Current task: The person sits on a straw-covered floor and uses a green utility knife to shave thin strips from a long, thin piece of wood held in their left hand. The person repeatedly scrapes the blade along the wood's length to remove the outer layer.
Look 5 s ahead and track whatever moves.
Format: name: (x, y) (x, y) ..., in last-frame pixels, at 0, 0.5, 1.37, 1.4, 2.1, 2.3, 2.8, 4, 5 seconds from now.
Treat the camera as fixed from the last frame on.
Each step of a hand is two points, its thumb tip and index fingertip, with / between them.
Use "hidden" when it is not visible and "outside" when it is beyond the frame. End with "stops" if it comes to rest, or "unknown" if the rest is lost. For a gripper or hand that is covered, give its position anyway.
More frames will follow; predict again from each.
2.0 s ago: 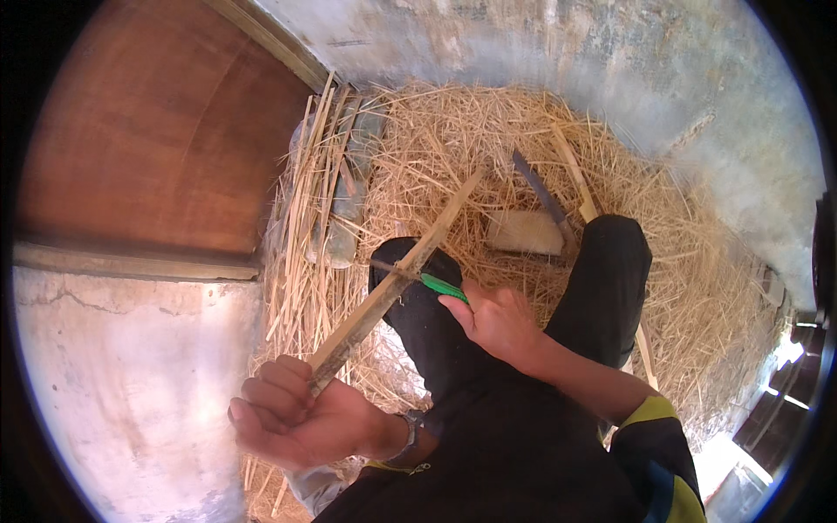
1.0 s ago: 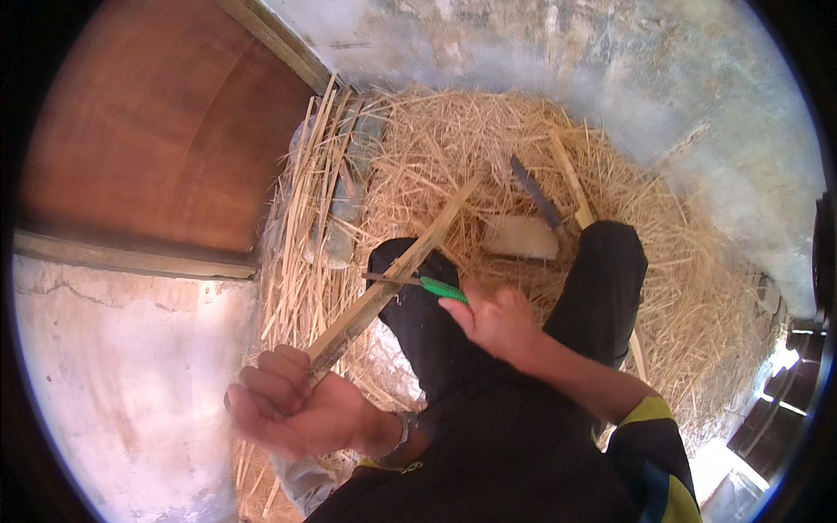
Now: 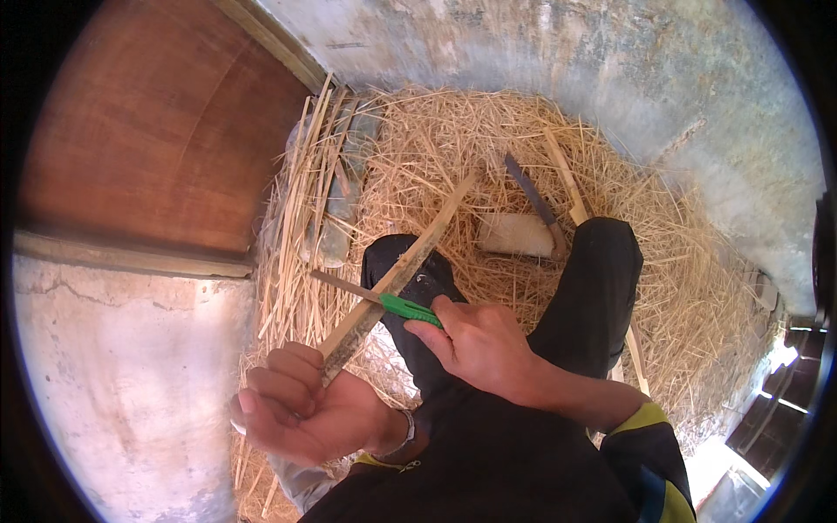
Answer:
long bamboo strip: (388, 286) (395, 277) (382, 262) (382, 261) (395, 265) (390, 266) (400, 265) (401, 262) (392, 260)
green utility knife: (402, 307) (496, 268) (501, 240) (487, 244) (414, 305) (435, 285) (424, 285) (413, 310) (429, 302)
left hand: (236, 396)/(288, 423) (241, 401)/(292, 425) (212, 387)/(262, 413) (212, 385)/(263, 413) (230, 409)/(291, 432) (232, 409)/(287, 429) (238, 410)/(295, 432) (251, 421)/(295, 436) (257, 409)/(293, 423)
right hand: (415, 328)/(449, 322) (491, 287)/(515, 289) (502, 254)/(522, 266) (492, 262)/(512, 274) (419, 325)/(442, 315) (437, 307)/(459, 301) (432, 303)/(453, 295) (424, 333)/(452, 326) (449, 303)/(469, 295)

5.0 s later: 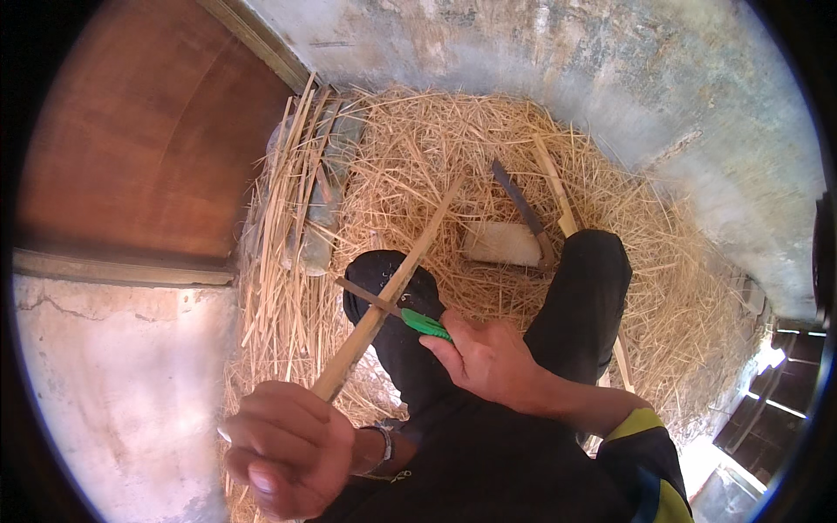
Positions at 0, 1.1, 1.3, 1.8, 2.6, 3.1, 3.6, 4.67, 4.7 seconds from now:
long bamboo strip: (386, 298) (412, 310) (396, 310) (396, 303) (373, 292) (390, 287) (385, 291) (336, 382) (333, 394)
green utility knife: (420, 322) (469, 235) (453, 244) (458, 232) (465, 227) (480, 235) (510, 292) (442, 248) (441, 248)
left hand: (255, 466)/(291, 468) (278, 460)/(301, 465) (256, 437)/(281, 451) (256, 436)/(276, 452) (237, 440)/(269, 448) (248, 463)/(277, 465) (252, 461)/(284, 464) (191, 437)/(243, 458) (184, 439)/(238, 462)
right hand: (441, 323)/(462, 313) (463, 247)/(482, 242) (457, 258)/(477, 255) (460, 247)/(474, 256) (470, 244)/(480, 246) (489, 255)/(499, 262) (482, 288)/(485, 287) (440, 266)/(459, 262) (442, 265)/(458, 262)

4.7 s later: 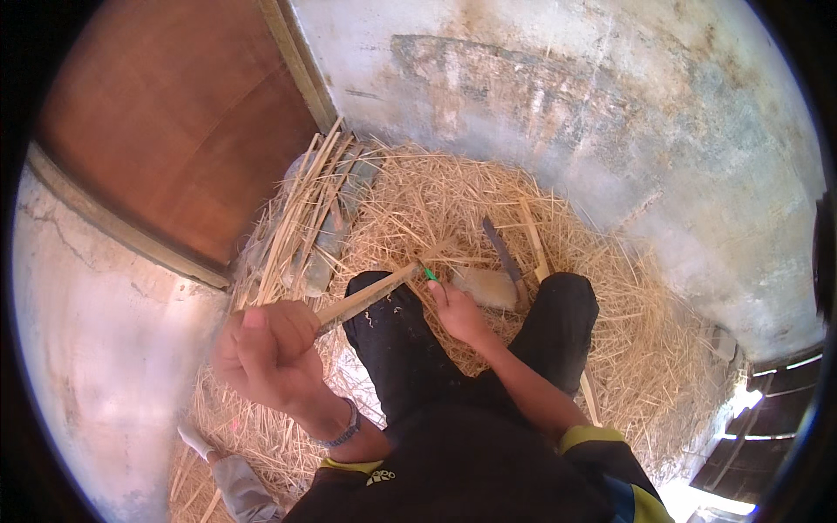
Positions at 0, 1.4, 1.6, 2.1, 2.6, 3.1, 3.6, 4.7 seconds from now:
long bamboo strip: (375, 292) (412, 284) (410, 283) (409, 275) (410, 274) (419, 267) (412, 264) (405, 264)
green utility knife: (430, 275) (404, 345) (393, 354) (441, 308) (409, 347) (432, 326) (448, 307) (424, 323)
left hand: (235, 314)/(266, 359) (296, 376)/(327, 405) (296, 377)/(328, 406) (290, 370)/(325, 404) (312, 368)/(331, 390) (355, 366)/(346, 387) (327, 359)/(337, 390) (320, 346)/(338, 382)
right hand: (430, 286)/(442, 290) (417, 364)/(435, 359) (410, 368)/(433, 360) (434, 337)/(451, 331) (421, 356)/(441, 348) (438, 348)/(455, 342) (441, 339)/(459, 335) (431, 346)/(449, 341)

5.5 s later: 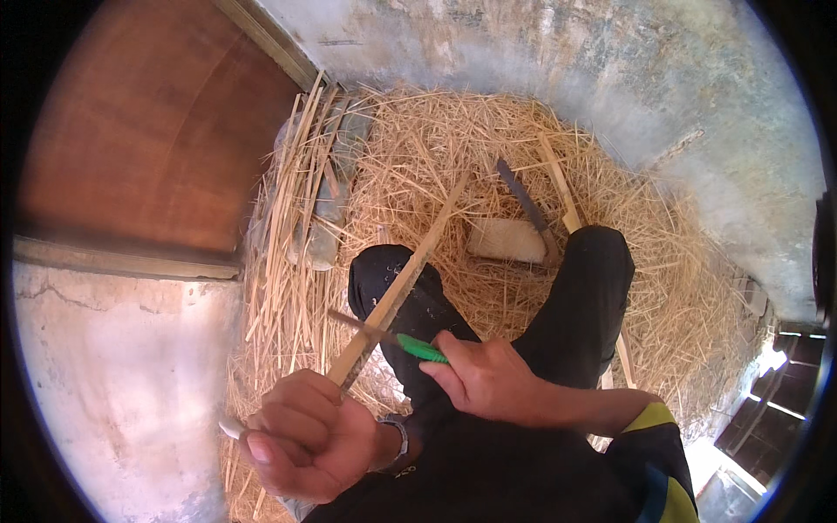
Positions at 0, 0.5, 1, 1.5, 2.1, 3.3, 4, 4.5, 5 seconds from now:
long bamboo strip: (399, 288) (401, 284) (402, 285) (415, 282) (425, 298) (424, 290) (410, 287) (423, 289) (422, 279)
green utility knife: (416, 346) (454, 278) (415, 310) (478, 248) (445, 308) (465, 280) (450, 290) (433, 331) (473, 283)
left hand: (247, 447)/(297, 456) (239, 440)/(289, 455) (248, 454)/(294, 453) (275, 466)/(312, 462) (406, 494)/(340, 478) (367, 482)/(313, 462) (343, 474)/(300, 458) (368, 483)/(318, 462) (368, 482)/(312, 465)
right hand: (432, 355)/(448, 337) (453, 298)/(472, 290) (440, 314)/(457, 304) (473, 272)/(489, 266) (448, 335)/(471, 327) (463, 307)/(481, 299) (450, 319)/(469, 313) (450, 336)/(468, 325) (467, 299)/(489, 292)

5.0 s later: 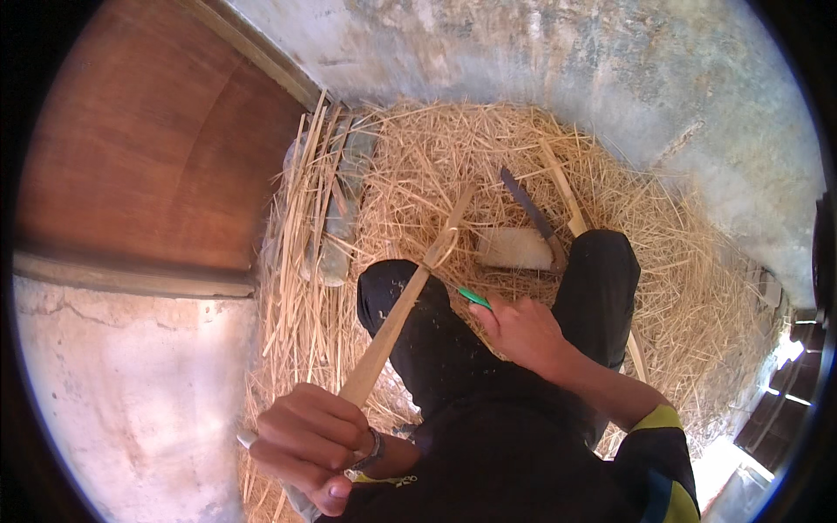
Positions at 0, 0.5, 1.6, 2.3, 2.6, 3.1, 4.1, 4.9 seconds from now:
long bamboo strip: (408, 297) (408, 300) (405, 307) (397, 313) (409, 300) (405, 294) (403, 295) (393, 302)
green utility knife: (472, 297) (454, 304) (429, 340) (418, 378) (430, 376) (431, 369) (408, 386) (421, 336)
left hand: (352, 481)/(309, 467) (322, 477)/(304, 463) (327, 470)/(323, 462) (358, 474)/(322, 466) (352, 474)/(317, 463) (273, 456)/(316, 465) (240, 438)/(303, 454) (235, 433)/(299, 452)
right hand: (467, 313)/(489, 305) (460, 320)/(475, 313) (445, 359)/(457, 347) (442, 392)/(464, 381) (448, 386)/(471, 373) (445, 374)/(463, 363) (427, 399)/(440, 382) (436, 364)/(455, 354)

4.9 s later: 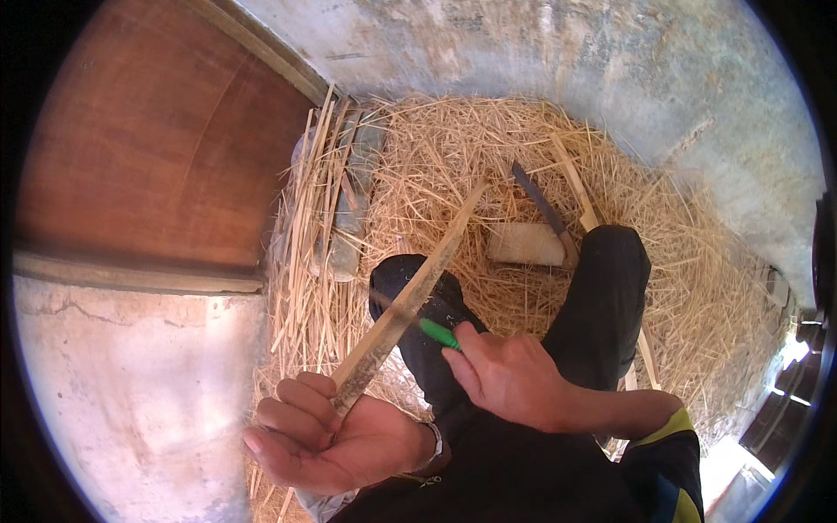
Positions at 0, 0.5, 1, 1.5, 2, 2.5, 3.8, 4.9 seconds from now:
green utility knife: (437, 332) (455, 305) (427, 344) (442, 306) (458, 296) (429, 315) (455, 291) (447, 300)
left hand: (245, 438)/(312, 455) (247, 437)/(312, 455) (243, 433)/(302, 453) (237, 426)/(293, 450) (239, 426)/(294, 448) (251, 437)/(302, 458) (258, 450)/(299, 452) (291, 441)/(315, 450)
right hand: (452, 361)/(471, 350) (461, 344)/(482, 334) (452, 355)/(469, 345) (456, 332)/(475, 322) (456, 337)/(474, 326) (447, 332)/(467, 321) (465, 311)/(479, 299) (454, 321)/(469, 310)

